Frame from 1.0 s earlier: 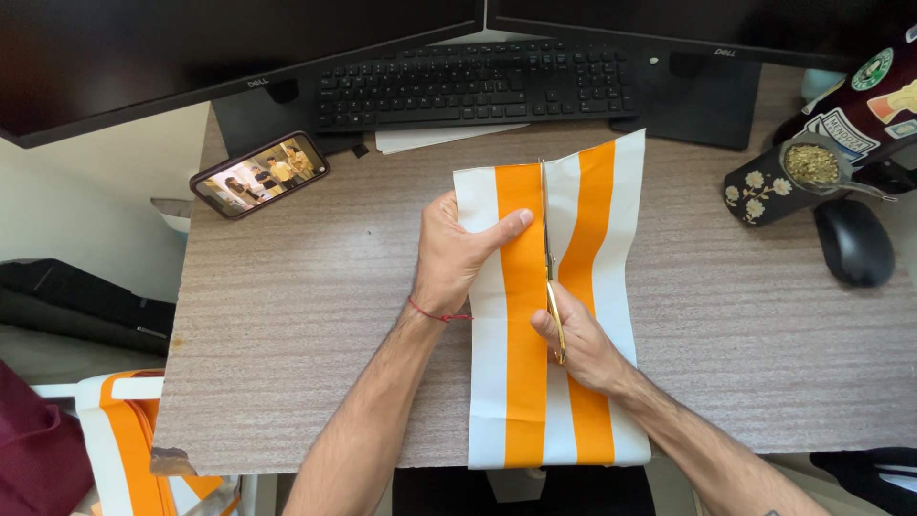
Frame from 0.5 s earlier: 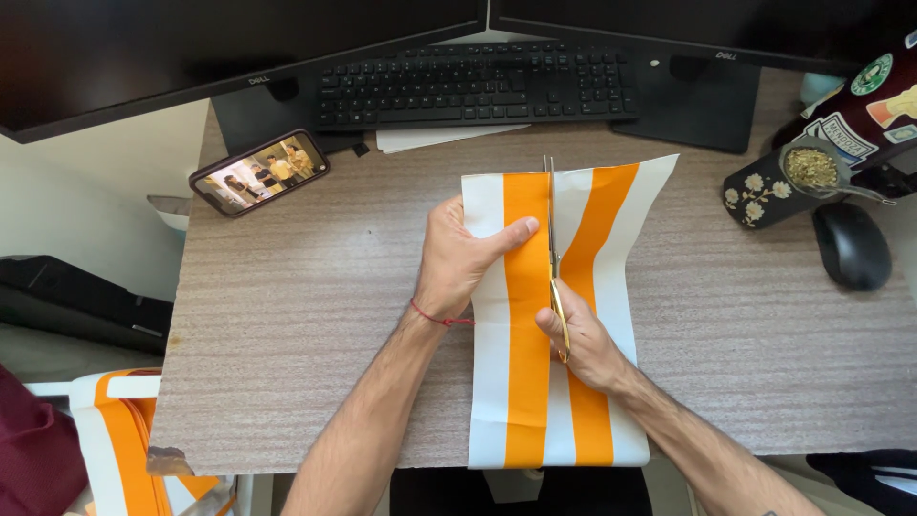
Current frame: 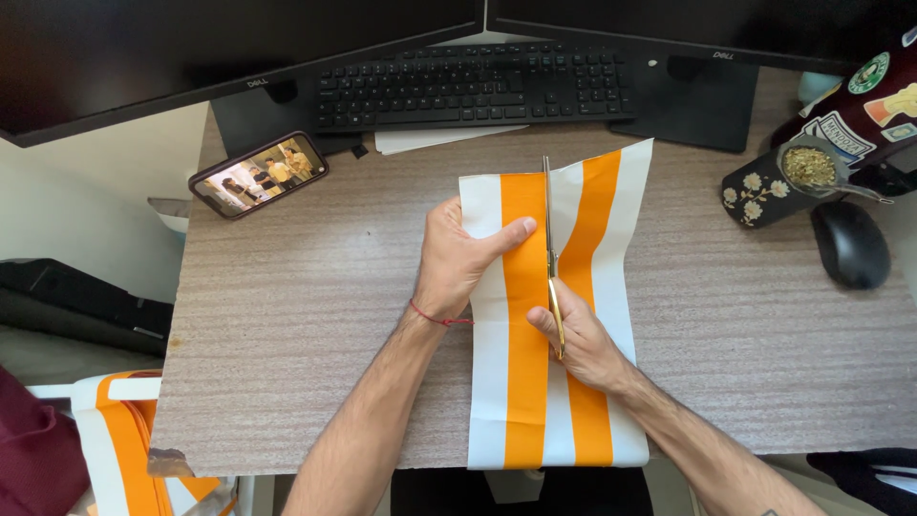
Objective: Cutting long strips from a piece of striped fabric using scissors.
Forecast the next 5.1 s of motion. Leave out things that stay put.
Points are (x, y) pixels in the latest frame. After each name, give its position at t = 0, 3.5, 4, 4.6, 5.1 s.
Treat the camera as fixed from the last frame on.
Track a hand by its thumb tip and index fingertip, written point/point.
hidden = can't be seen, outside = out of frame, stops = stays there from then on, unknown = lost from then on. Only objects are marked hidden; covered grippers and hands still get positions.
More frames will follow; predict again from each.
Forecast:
gold-handled scissors: (552, 269) hidden hidden (537, 240) (507, 253)
white-orange-white striped fabric strip: (590, 294) (547, 364) stops
narrow two-stripe orange and white fabric strip: (510, 318) (153, 441) (122, 417) (159, 452) (159, 452)
left hand: (536, 222)/(513, 214) (93, 424)/(39, 423) (126, 412)/(30, 436) (495, 505)/(486, 493) (505, 447)/(472, 429)

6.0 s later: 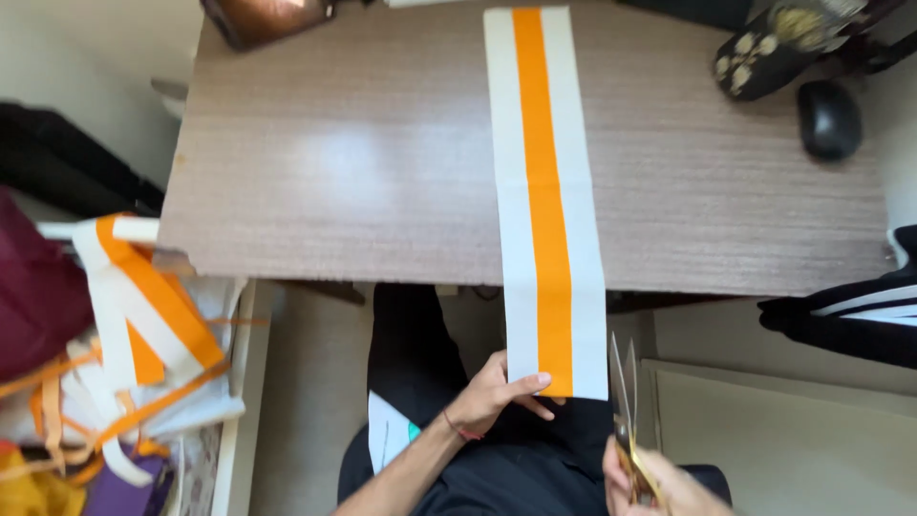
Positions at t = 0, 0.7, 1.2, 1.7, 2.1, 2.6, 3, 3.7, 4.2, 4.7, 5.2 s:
gold-handled scissors: (625, 430) (577, 452) (572, 448) (572, 450) (572, 452) (571, 452) (570, 451) (571, 449) (573, 445) stops
white-orange-white striped fabric strip: (545, 201) (549, 215) (544, 225) (543, 230) (543, 230) (544, 228) (545, 228) (550, 230) (561, 236) stops
left hand: (552, 380)/(565, 370) (571, 384)/(562, 389) (564, 392)/(555, 390) (562, 395)/(554, 391) (562, 395)/(553, 391) (561, 394)/(554, 386) (562, 396)/(553, 390) (563, 398)/(555, 395) (567, 413)/(556, 410) (565, 411)/(553, 409) (565, 416)/(553, 397)
right hand: (605, 474)/(623, 490) (571, 494)/(560, 490) (568, 498)/(563, 490) (564, 502)/(562, 494) (560, 502)/(565, 500) (554, 501)/(564, 502) (559, 501)/(564, 502) (555, 494)/(563, 498) (566, 494)/(561, 492) (556, 483)/(559, 490) (557, 481)/(553, 487)

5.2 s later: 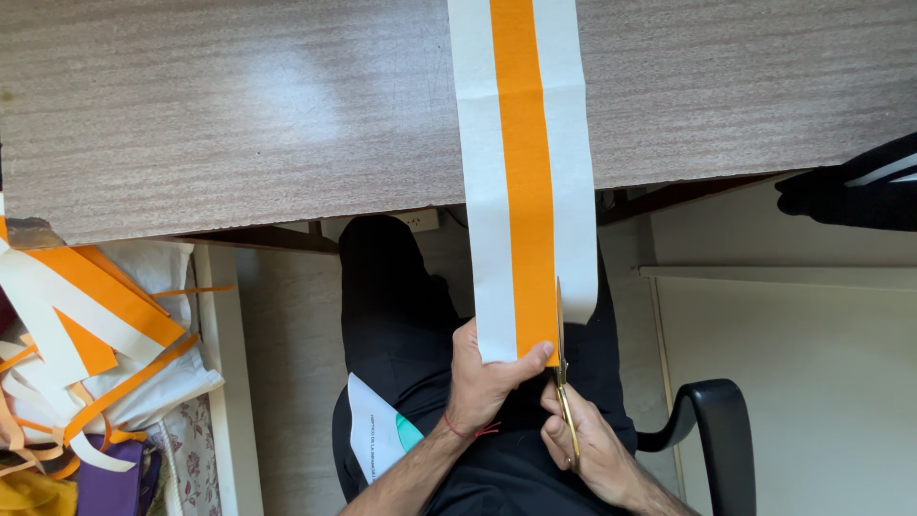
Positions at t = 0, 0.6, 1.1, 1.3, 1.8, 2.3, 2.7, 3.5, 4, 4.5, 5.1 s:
gold-handled scissors: (560, 371) (567, 363) (567, 360) (566, 361) (573, 368) (570, 368) (567, 365) (564, 361) (570, 352) (568, 352) (570, 341)
white-orange-white striped fabric strip: (523, 125) (537, 129) (538, 126) (533, 126) (533, 135) (543, 151) (538, 149) (535, 150) (547, 162) (546, 162) (553, 170)
left hand: (550, 347)/(535, 327) (554, 355)/(539, 337) (553, 356)/(536, 333) (476, 314)/(492, 254) (552, 302)/(525, 228) (553, 323)/(534, 249) (550, 321)/(528, 248) (549, 322)/(526, 251) (554, 338)/(536, 264) (555, 338)/(534, 264) (554, 349)/(538, 274)
right hand: (547, 418)/(546, 421) (547, 411)/(523, 384) (543, 408)/(525, 386) (545, 409)/(554, 415) (544, 414)/(540, 414) (542, 424)/(525, 385) (539, 414)/(527, 400) (535, 408)/(526, 409) (553, 402)/(526, 387) (543, 401)/(529, 400) (569, 399)/(526, 347)

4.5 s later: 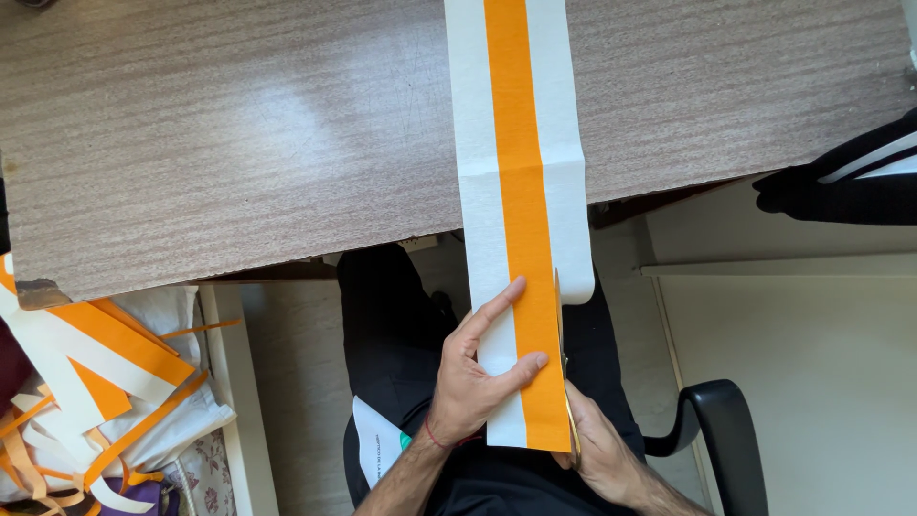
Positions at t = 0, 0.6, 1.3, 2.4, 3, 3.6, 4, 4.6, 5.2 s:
gold-handled scissors: (565, 365) (564, 355) (559, 350) (559, 344) (564, 336) (559, 331) (559, 333) (545, 355) (528, 358)
white-orange-white striped fabric strip: (521, 185) (529, 192) (524, 192) (526, 204) (534, 213) (530, 212) (528, 213) (485, 240) (479, 263)
left hand: (544, 355)/(519, 284) (545, 366)/(524, 294) (543, 368)/(520, 296) (542, 385)/(522, 310) (544, 400)/(528, 321) (540, 400)/(525, 321) (539, 402)/(524, 324) (485, 277)/(451, 197) (483, 308)/(447, 221)
right hand: (544, 416)/(530, 416) (564, 415)/(523, 363) (534, 395)/(515, 368) (529, 390)/(515, 358) (559, 399)/(521, 342) (550, 390)/(520, 346) (527, 389)/(516, 350) (530, 409)/(508, 380) (521, 415)/(495, 399)

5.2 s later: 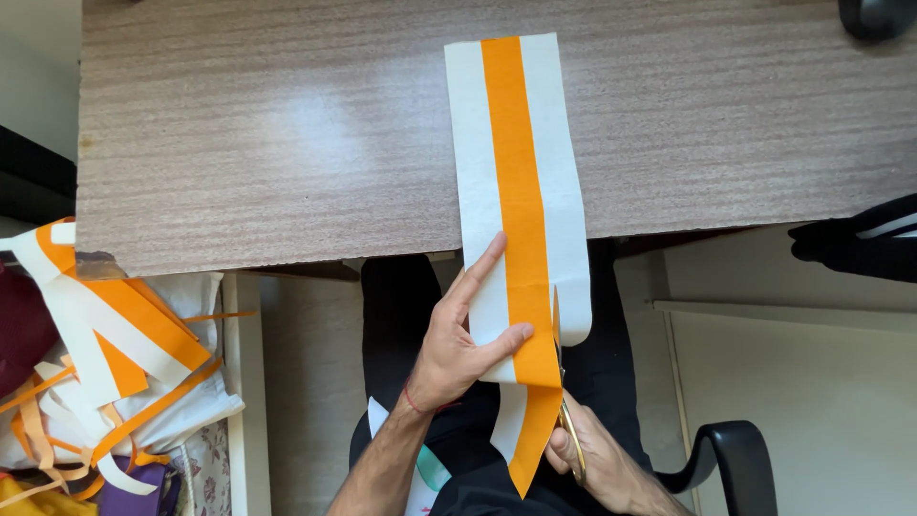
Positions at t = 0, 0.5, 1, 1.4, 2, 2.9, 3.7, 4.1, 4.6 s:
gold-handled scissors: (560, 380) (560, 380) (559, 376) (558, 379) (568, 369) stops
white-orange-white striped fabric strip: (529, 282) (529, 280) (528, 278) (529, 280) (541, 299) (544, 300) (547, 318) stops
left hand: (529, 326)/(500, 238) (532, 326)/(501, 238) (530, 323)/(500, 238) (530, 325)/(500, 240) (541, 343)/(514, 254) (543, 345)/(517, 256) (546, 369)/(523, 282) stops
right hand: (553, 436)/(520, 417) (554, 437)/(511, 408) (540, 431)/(522, 425) (535, 432)/(520, 424) (561, 430)/(519, 398) (544, 420)/(516, 384) (560, 416)/(523, 387) (553, 414)/(524, 389) (545, 412)/(521, 396)

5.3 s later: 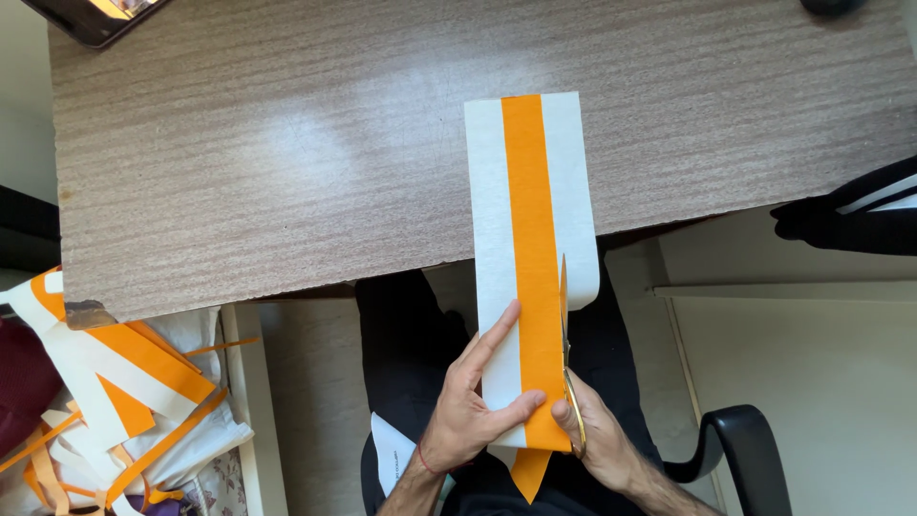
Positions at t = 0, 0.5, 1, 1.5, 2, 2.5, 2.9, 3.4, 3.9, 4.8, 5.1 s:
gold-handled scissors: (566, 353) (562, 349) (561, 352) (565, 344) (564, 342) (557, 346) (538, 357) (539, 362) (539, 359) (547, 355) (547, 354)
white-orange-white striped fabric strip: (540, 337) (537, 335) (536, 338) (540, 349) (539, 350) (531, 352) (496, 313) (501, 315) (499, 313) (516, 324) (517, 324)
left hand: (541, 392)/(515, 307) (539, 391)/(511, 304) (537, 391)/(510, 309) (540, 410)/(516, 325) (539, 410)/(515, 325) (541, 422)/(506, 316) (484, 291)/(475, 235) (503, 325)/(469, 237) (502, 326)/(466, 236) (517, 349)/(486, 259) (519, 349)/(488, 259)
right hand: (559, 403)/(521, 365) (548, 399)/(517, 367) (538, 398)/(514, 367) (554, 394)/(518, 359) (545, 393)/(518, 356) (540, 395)/(520, 388) (541, 414)/(545, 415) (535, 421)/(535, 417) (525, 419)/(530, 417) (539, 418)/(509, 394) (532, 413)/(507, 388)

